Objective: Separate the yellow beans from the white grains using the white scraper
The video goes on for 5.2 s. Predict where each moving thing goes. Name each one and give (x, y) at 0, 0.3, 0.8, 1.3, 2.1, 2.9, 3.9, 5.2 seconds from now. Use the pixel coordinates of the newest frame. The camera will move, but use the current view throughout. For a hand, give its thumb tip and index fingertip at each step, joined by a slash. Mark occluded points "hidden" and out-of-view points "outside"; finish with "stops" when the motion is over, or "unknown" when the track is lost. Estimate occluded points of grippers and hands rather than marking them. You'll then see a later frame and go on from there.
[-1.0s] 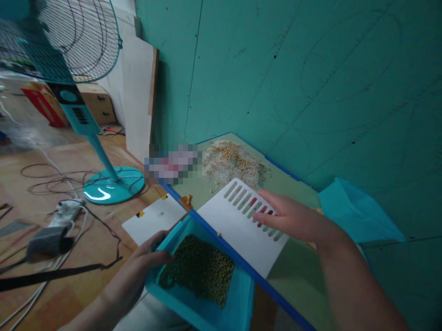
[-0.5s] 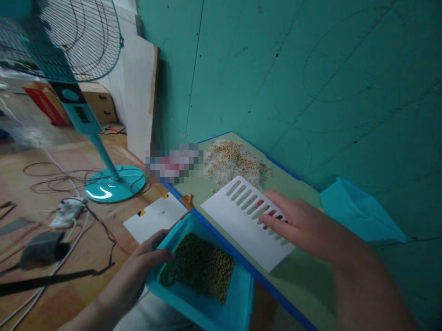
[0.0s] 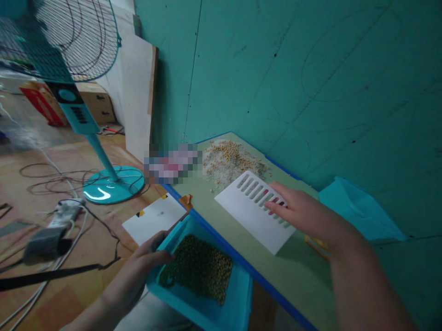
white slotted scraper: (257, 210) (256, 199) (250, 201) (255, 189) (234, 190) (227, 205) (228, 220) (271, 192)
blue tray holding green and yellow beans: (200, 273) (199, 274) (199, 273) (200, 273) (194, 264) (190, 260) (195, 265) (196, 265)
left hand: (175, 254)/(181, 229) (175, 254)/(181, 231) (177, 253)/(181, 230) (176, 253)/(181, 230) (172, 247)/(172, 229) (167, 247)/(164, 228) (171, 249)/(171, 228) (173, 249)/(174, 228)
right hand: (268, 205)/(259, 195) (269, 197)/(260, 183) (263, 198)/(257, 184) (266, 190)/(262, 179) (253, 200)/(245, 192) (251, 215)/(248, 216) (253, 234)/(253, 244) (282, 191)/(279, 191)

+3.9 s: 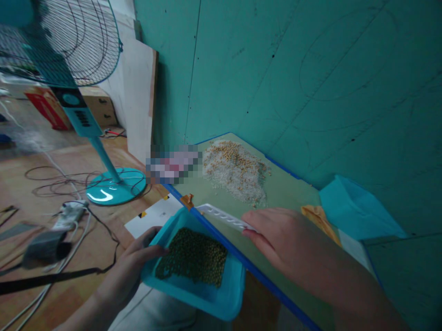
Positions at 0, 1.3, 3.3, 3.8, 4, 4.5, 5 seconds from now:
white slotted scraper: (225, 218) (269, 191) (265, 180) (258, 182) (261, 182) (259, 185) (254, 188)
blue tray holding green and yellow beans: (194, 263) (195, 262) hidden (202, 262) (204, 264) (205, 267) (206, 267)
right hand: (249, 231)/(250, 241) (280, 189)/(276, 189) (273, 178)/(269, 179) (266, 182)/(264, 181) (267, 182)/(265, 181) (266, 185)/(263, 183) (263, 188)/(259, 189)

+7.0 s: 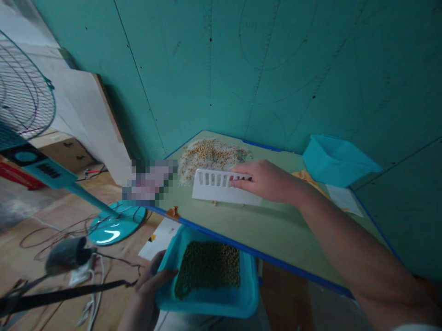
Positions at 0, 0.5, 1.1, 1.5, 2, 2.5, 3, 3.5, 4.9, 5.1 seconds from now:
white slotted scraper: (226, 187) (233, 187) (235, 204) (233, 213) (234, 210) (251, 156) (241, 165) (236, 170) (227, 182) (226, 183)
blue tray holding green and yellow beans: (208, 271) (211, 272) (218, 268) (219, 268) (210, 266) stops
left hand: (177, 268)/(174, 250) (181, 267)/(176, 252) (185, 263)/(182, 247) (186, 261)/(184, 245) (179, 261)/(176, 247) (180, 261)/(180, 246) (181, 262)/(179, 243) (180, 263)/(178, 247) stops
right hand: (232, 184)/(234, 186) (238, 180)/(239, 182) (241, 193)/(239, 190) (241, 201)/(238, 198) (241, 198)/(240, 200) (258, 153)/(256, 150) (246, 161)/(241, 155) (244, 165)/(237, 159) (234, 176)/(228, 171) (233, 178)/(226, 173)

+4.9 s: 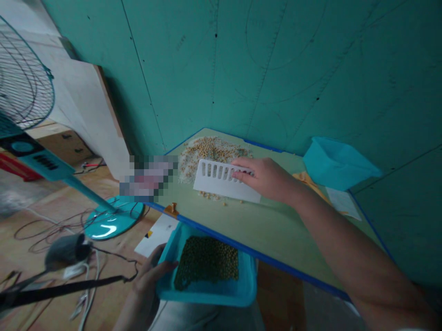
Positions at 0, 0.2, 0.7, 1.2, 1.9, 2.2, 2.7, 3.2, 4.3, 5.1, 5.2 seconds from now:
white slotted scraper: (227, 180) (226, 182) (226, 184) (228, 184) (229, 189) (231, 189) (232, 191) (233, 193) (233, 212) (238, 234) (238, 219)
right hand: (235, 175)/(228, 170) (234, 177)/(227, 172) (235, 178)/(228, 174) (236, 177)/(231, 173) (236, 179)/(234, 179) (238, 178)/(238, 179) (238, 177)/(239, 179) (237, 179)/(239, 180) (237, 194)/(243, 196) (243, 213)/(248, 214) (246, 199)/(249, 202)

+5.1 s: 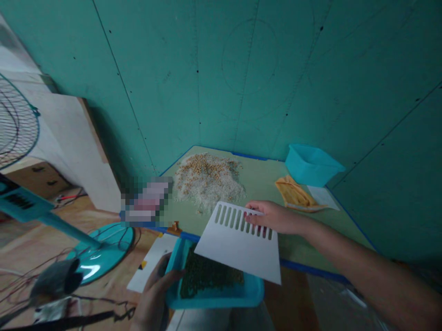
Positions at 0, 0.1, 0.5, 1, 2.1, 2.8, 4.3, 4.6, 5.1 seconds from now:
white slotted scraper: (241, 239) (239, 226) (232, 208) (230, 219) (208, 243) (206, 200) (263, 173) (258, 180) (253, 180)
blue tray holding green and yellow beans: (214, 277) (214, 274) (207, 275) (200, 270) (202, 279) (200, 271) (203, 274) stops
left hand: (183, 267)/(180, 254) (182, 267)/(179, 255) (174, 274)/(172, 258) (167, 273)/(167, 256) (171, 284)/(168, 262) (170, 282)/(165, 265) (175, 280)/(172, 262) (173, 281)/(169, 264) (174, 282)/(169, 265)
right hand: (243, 219)/(247, 220) (244, 206)/(246, 209) (236, 191)/(238, 194) (232, 200)/(235, 203) (229, 257)/(221, 256) (219, 204)/(218, 204) (269, 165)/(267, 166) (264, 172)/(261, 173) (256, 171)/(254, 172)

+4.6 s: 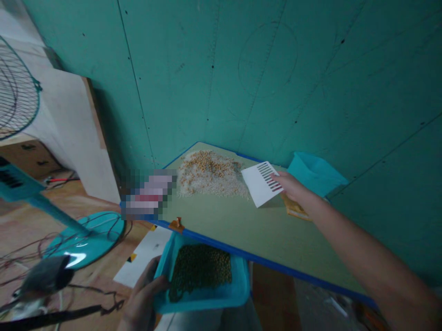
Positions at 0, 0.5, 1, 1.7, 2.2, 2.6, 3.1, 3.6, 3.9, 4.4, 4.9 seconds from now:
white slotted scraper: (262, 183) (258, 183) (250, 180) (246, 184) (240, 188) (234, 174) (231, 186) (230, 192) (228, 201) (228, 205) (229, 207)
right hand: (269, 176)/(266, 176) (263, 174)/(260, 175) (256, 170)/(253, 171) (250, 175)/(249, 179) (247, 180)/(244, 184) (242, 170)/(238, 173) (239, 183)/(235, 185) (240, 188)/(237, 193) (240, 197)/(236, 199) (243, 204)/(237, 204) (242, 205)/(236, 205)

